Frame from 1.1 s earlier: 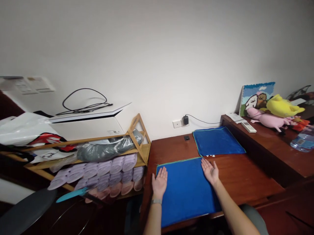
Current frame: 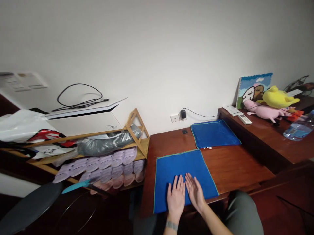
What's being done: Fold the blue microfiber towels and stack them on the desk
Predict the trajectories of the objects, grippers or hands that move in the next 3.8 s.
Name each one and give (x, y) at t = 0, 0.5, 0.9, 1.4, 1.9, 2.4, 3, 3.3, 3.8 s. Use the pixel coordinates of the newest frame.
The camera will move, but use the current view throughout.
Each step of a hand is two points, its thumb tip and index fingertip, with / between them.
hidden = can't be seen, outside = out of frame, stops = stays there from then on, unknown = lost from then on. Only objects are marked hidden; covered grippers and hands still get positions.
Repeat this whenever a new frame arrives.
left hand: (172, 182)/(176, 173) (159, 187)/(164, 177) (154, 196)/(160, 185) (167, 183)/(171, 174) (149, 191)/(153, 182) (153, 174)/(155, 169) (160, 161)/(164, 157) (154, 162)/(157, 157) (147, 166)/(149, 161)
right hand: (194, 175)/(189, 172) (202, 174)/(195, 170) (218, 178)/(210, 173) (197, 176)/(191, 172) (213, 170)/(207, 165) (208, 159)/(202, 156) (202, 152)/(196, 150) (204, 151)/(198, 148) (209, 152)/(204, 149)

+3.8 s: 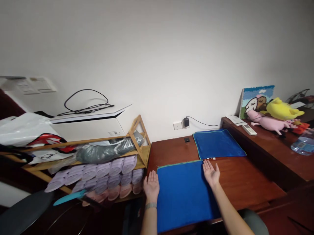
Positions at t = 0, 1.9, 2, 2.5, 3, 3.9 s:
blue towel with green trim: (184, 194) (208, 207) (220, 211) (226, 139) (216, 139) (215, 142)
left hand: (148, 176)/(150, 171) (147, 204)/(147, 199) (156, 199)/(155, 191) (192, 127)/(189, 128) (200, 146)/(201, 148) (198, 157)/(203, 154)
right hand: (214, 163)/(208, 159) (263, 197)/(255, 187) (277, 194)/(267, 182) (256, 120)/(253, 121) (239, 143)/(235, 141) (235, 150)/(231, 147)

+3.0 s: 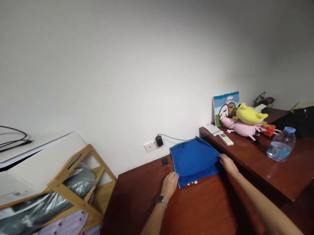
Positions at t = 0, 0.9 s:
left hand: (177, 175)/(179, 177) (178, 188)/(184, 182)
right hand: (221, 159)/(217, 157) (219, 167)/(215, 164)

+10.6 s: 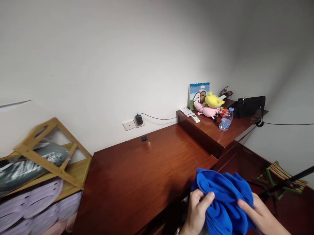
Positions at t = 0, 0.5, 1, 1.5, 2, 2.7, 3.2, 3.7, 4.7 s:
crumpled bunch of blue towels: (224, 199) (202, 187) (112, 139) (100, 161) stops
long blue microfiber towel: hidden hidden hidden hidden (104, 148) (68, 138) (115, 154) (104, 218) (142, 193)
right hand: (228, 195)/(230, 197) (199, 167)/(202, 172) (113, 133)/(118, 134) (140, 175)/(136, 176) (124, 155)/(124, 157) (103, 100)/(99, 95) (119, 64)/(125, 64) unknown

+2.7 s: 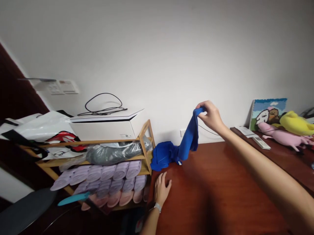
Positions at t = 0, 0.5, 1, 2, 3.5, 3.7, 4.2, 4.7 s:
long blue microfiber towel: (189, 137) (217, 159) (198, 206) (210, 203) (213, 202) stops
right hand: (198, 112)/(196, 108) (234, 89)/(234, 87) unknown

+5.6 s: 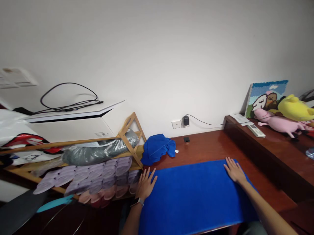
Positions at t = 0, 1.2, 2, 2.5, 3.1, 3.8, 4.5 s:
long blue microfiber towel: (196, 196) (196, 196) (196, 196) (196, 196) (196, 196) (196, 196) (198, 207)
right hand: (223, 165)/(224, 158) (200, 172)/(200, 164) (186, 188)/(185, 176) (240, 181)/(242, 172) (201, 206)/(199, 191) unknown

